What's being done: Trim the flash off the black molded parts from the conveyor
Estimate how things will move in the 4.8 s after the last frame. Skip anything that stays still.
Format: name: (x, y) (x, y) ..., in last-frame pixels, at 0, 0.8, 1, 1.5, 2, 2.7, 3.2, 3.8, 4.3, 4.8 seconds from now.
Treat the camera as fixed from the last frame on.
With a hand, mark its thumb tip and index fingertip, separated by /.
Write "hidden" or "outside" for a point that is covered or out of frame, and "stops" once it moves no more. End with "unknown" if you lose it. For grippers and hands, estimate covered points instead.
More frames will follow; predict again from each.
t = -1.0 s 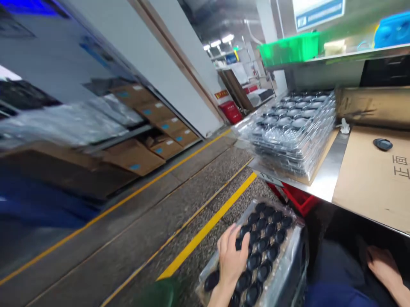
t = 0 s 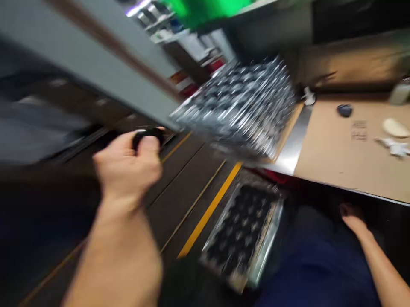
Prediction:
black round molded part: hidden (244, 267) (245, 264) (243, 267) (254, 224) (276, 216) (271, 220) (240, 276) hidden hidden
small white rag: (396, 148) (396, 148) (396, 148) (396, 148) (396, 148) (396, 148) (396, 148) (396, 148) (396, 148) (380, 146)
right hand: (342, 209)/(340, 212) (339, 205)/(339, 207) (339, 205)/(340, 207) (338, 205)/(338, 206) (337, 206)/(337, 206) (337, 206)/(336, 208) (337, 207)/(337, 208) (336, 209)/(337, 212) (332, 216)/(329, 219) (372, 155)/(368, 148)

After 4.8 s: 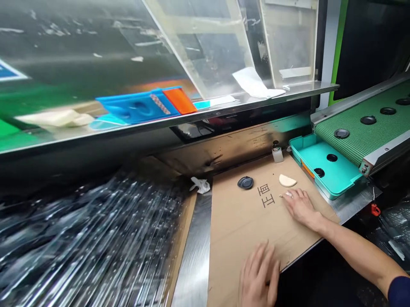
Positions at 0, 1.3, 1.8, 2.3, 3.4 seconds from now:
black round molded part: (341, 133) (341, 133) (341, 133) hidden (255, 193)
cream half-round sponge: (287, 180) (283, 174) (281, 175) hidden (261, 188)
small white rag: (288, 194) (298, 170) stops
left hand: (274, 257)/(274, 237) (255, 185)/(243, 174) (285, 159)/(279, 147) (321, 140)/(321, 138) (254, 187)/(260, 182)
right hand: (288, 205)/(283, 201) (283, 180)/(283, 176) (280, 182)/(281, 179) unknown

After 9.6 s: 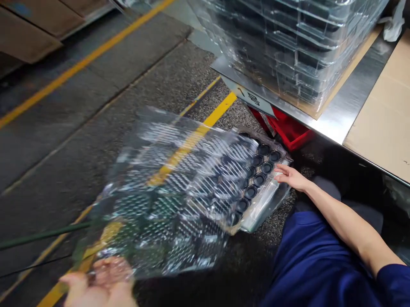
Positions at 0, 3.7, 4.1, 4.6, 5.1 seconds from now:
left hand: (70, 280)/(100, 268) (386, 171)/(381, 165) outside outside outside
right hand: (275, 180)/(275, 166) outside outside outside outside

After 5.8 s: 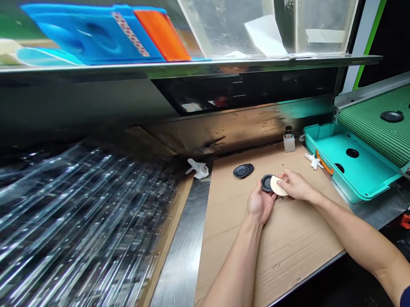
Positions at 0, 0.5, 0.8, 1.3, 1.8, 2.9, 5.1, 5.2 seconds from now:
black round molded part: (268, 183) (273, 185) (270, 190) (272, 184) (272, 184) (273, 185) hidden outside
cream half-round sponge: (278, 185) (277, 177) (271, 184) (278, 175) (287, 171) (286, 175) (290, 178) (290, 178)
left hand: (260, 178)/(272, 175) (266, 178)/(273, 178) (266, 179)/(274, 181) (265, 179)/(272, 180) (262, 180)/(268, 179) (285, 187)/(257, 168) unknown
right hand: (278, 182)/(278, 181) (276, 177)/(276, 177) (274, 179)/(276, 177) (277, 178)/(278, 175) (287, 169)/(287, 165) (286, 172)/(286, 169) (391, 224)/(392, 218) (390, 218)/(385, 214)

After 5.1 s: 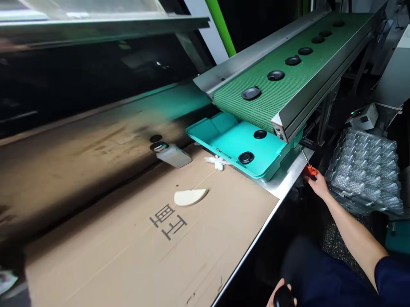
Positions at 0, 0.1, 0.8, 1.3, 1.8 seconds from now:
black round molded part: hidden (286, 294) (267, 260) (267, 277) (261, 268)
orange-handled trimming tool: (311, 171) (311, 170) (307, 275) (300, 276) (298, 280)
right hand: (308, 175)/(310, 170) (306, 171)/(305, 169) (315, 282)/(314, 274) (307, 282)/(312, 277) (307, 283)/(310, 280)

